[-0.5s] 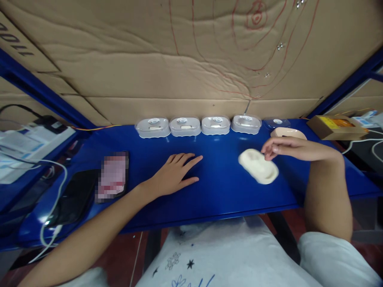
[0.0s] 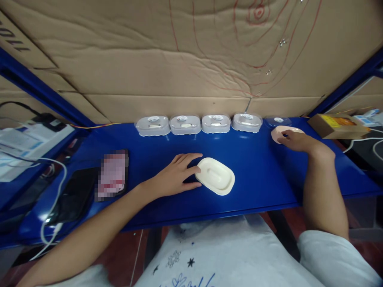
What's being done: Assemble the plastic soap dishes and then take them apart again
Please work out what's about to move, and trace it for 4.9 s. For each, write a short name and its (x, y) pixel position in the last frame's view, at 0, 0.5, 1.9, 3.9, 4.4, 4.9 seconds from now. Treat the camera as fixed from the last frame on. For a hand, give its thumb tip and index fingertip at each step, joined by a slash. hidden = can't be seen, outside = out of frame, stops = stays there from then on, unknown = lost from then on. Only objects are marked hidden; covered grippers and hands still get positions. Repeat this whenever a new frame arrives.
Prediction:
cream soap dish tray: (215, 175) (210, 176) (207, 167) stops
pink slotted soap dish body: (264, 144) (246, 151) (207, 165) stops
clear lid with sticker: (278, 121) (278, 121) (278, 121) (278, 121) (278, 121) (288, 169)
left hand: (199, 183)/(201, 174) (198, 185)/(202, 170) (200, 185)/(200, 151) (199, 184)/(207, 164) stops

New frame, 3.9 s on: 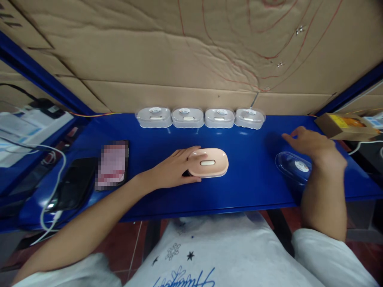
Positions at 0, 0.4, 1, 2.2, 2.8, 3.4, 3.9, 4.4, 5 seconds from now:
pink slotted soap dish body: (208, 163) (208, 163) (207, 162) (208, 163) (209, 166) (266, 143) (285, 125) (277, 121) (281, 121)
clear lid with sticker: (294, 167) (294, 167) (292, 169) (208, 157) (209, 162) (267, 139) (286, 122) (278, 117) (283, 117)
left hand: (200, 179)/(209, 159) (200, 179)/(208, 158) (199, 178)/(209, 158) (202, 182)/(200, 142) (203, 187)/(206, 147) (202, 175)/(207, 148) (200, 174)/(207, 156) (199, 173)/(206, 153) (163, 119)/(154, 102)
right hand: (282, 135)/(292, 138) (264, 144)/(268, 149) (274, 146)/(274, 146) (223, 173)/(215, 156) (218, 179)/(208, 163) (267, 152)/(269, 137) (288, 131)/(289, 121) (283, 129)/(283, 115) (243, 140)/(233, 135)

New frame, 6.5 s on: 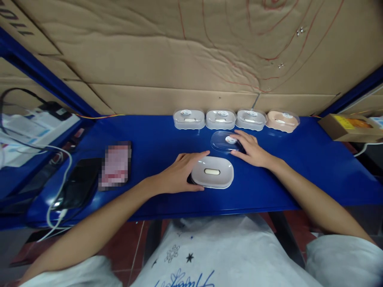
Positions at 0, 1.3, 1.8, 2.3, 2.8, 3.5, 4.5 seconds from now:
grey slotted soap dish body: (212, 172) (228, 146) (211, 160) (212, 159) (214, 157) (212, 178) (208, 163)
clear lid with sticker: (226, 141) (225, 135) (225, 135) (228, 138) (230, 138) (230, 138) (208, 158)
cream soap dish tray: (212, 171) (222, 183) (219, 199) (219, 199) (211, 187) (212, 177) hidden
left hand: (203, 190)/(209, 153) (204, 204)/(210, 189) (208, 217)/(207, 204) (206, 212)/(213, 194) (203, 204)/(197, 194) (205, 196)/(215, 167) (204, 180)/(201, 143)
right hand: (232, 153)/(229, 136) (234, 160)/(230, 144) (218, 175)/(211, 157) (233, 147)/(231, 136) (221, 173)/(219, 161) (217, 199)/(212, 176) (220, 174)/(214, 154)

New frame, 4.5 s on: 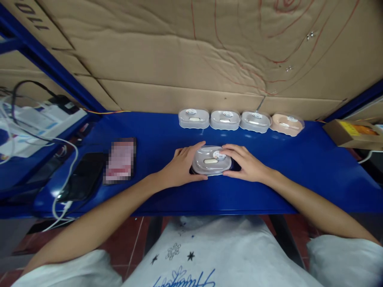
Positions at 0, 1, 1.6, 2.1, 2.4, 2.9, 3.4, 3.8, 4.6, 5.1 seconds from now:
grey slotted soap dish body: (211, 163) (213, 165) (218, 161) (193, 151) (172, 136) (166, 118) (159, 118) stops
clear lid with sticker: (212, 157) (214, 160) (219, 156) (193, 146) (171, 131) (166, 113) (159, 114) stops
grey slotted soap dish body: (194, 120) (194, 120) (194, 120) (194, 120) (194, 120) (194, 120) (204, 137) (220, 168) (218, 171) (217, 170)
clear lid with sticker: (193, 116) (193, 116) (193, 116) (193, 116) (193, 116) (193, 116) (203, 132) (219, 163) (230, 142) (230, 142)
left hand: (206, 179)/(205, 142) (206, 181)/(208, 149) (206, 174)/(210, 149) (194, 155)/(188, 143) (169, 140)/(166, 134) (166, 122)/(167, 109) (200, 148)/(199, 137) (212, 185)/(216, 150) (207, 188)/(219, 153) (209, 187)/(216, 149)
right hand: (223, 175)/(218, 154) (226, 175)/(217, 154) (229, 170)/(221, 151) (230, 162)/(224, 143) (229, 163)/(223, 146) (229, 163)/(223, 148) (229, 164)/(224, 143) (227, 180)/(220, 153) (226, 179)/(218, 151) (221, 182)/(214, 164)

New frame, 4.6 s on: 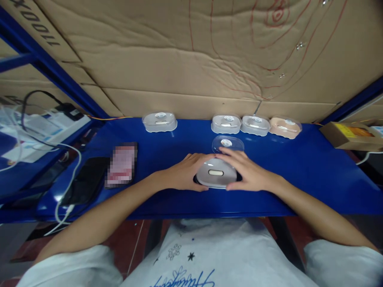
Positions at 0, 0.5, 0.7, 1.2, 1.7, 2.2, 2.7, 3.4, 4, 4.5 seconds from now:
grey slotted soap dish body: (216, 174) (215, 172) (216, 172) (224, 160) (259, 148) (264, 149) (264, 149) (264, 149) (229, 147) (192, 129)
clear lid with sticker: (228, 145) (228, 145) (228, 145) (228, 145) (228, 145) (226, 148) (227, 147) (215, 154) (187, 156) (196, 158)
cream soap dish tray: (216, 173) (216, 172) (216, 171) (223, 182) (221, 183) (214, 184) (214, 182) (212, 181) (183, 184) (193, 186)
left hand: (206, 191)/(217, 156) (208, 190)/(215, 153) (210, 190)/(214, 152) (209, 185)/(211, 145) (209, 192)/(214, 182) (210, 193)/(210, 178) (209, 196)/(217, 169) (206, 193)/(217, 172) (172, 190)/(185, 175) (188, 187)/(197, 177)
right hand: (225, 182)/(217, 154) (220, 184)/(213, 167) (219, 189)/(212, 166) (227, 172)/(221, 156) (257, 158)/(257, 143) (230, 167)/(225, 157) (231, 160)/(227, 147) (230, 162)/(220, 155) (227, 156)/(217, 150) (193, 137)/(182, 133)

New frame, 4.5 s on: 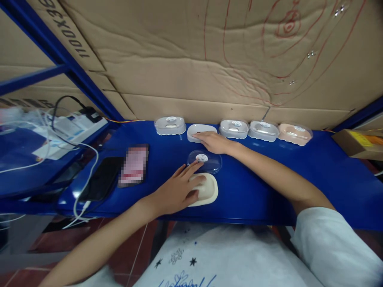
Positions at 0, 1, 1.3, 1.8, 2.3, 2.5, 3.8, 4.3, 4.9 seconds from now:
clear lid with sticker: (205, 161) (204, 145) stops
cream soap dish tray: (200, 189) (202, 165) (196, 164) stops
grey slotted soap dish body: (233, 130) (235, 135) (250, 164) (238, 192) (244, 208) (244, 208) (233, 183) (254, 162) (254, 150)
clear lid with sticker: (234, 126) (236, 131) (251, 160) (258, 149) (246, 158) (237, 142) (230, 133) stops
cream soap dish tray: hidden hidden hidden (237, 193) (243, 208) (242, 207) (232, 181) (240, 186) (234, 177)
left hand: (196, 189)/(205, 180) (206, 161)/(211, 149) (230, 191)/(240, 175) (231, 211)/(239, 197) (230, 223)/(235, 210) (230, 223)/(234, 209) (225, 198)/(231, 169) (224, 193)/(233, 168) (224, 184)/(222, 184)
right hand: (202, 141)/(191, 137) (229, 144)/(227, 132) (244, 174)/(239, 149) (247, 161)/(249, 137) (245, 168)/(252, 170) (242, 166)/(238, 159) (238, 200)/(231, 180) (256, 176)/(251, 159) (253, 158)/(251, 151)

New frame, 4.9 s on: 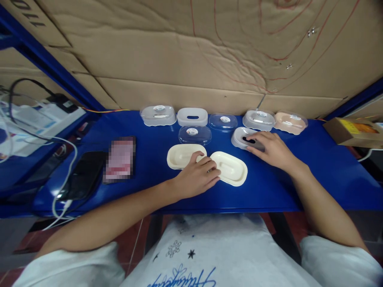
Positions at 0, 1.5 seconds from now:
grey slotted soap dish body: (248, 140) (232, 176)
cream soap dish tray: (228, 168) (227, 154)
left hand: (218, 175)/(215, 175) (218, 169)/(219, 168)
right hand: (247, 148)/(245, 141) (238, 173)/(233, 150)

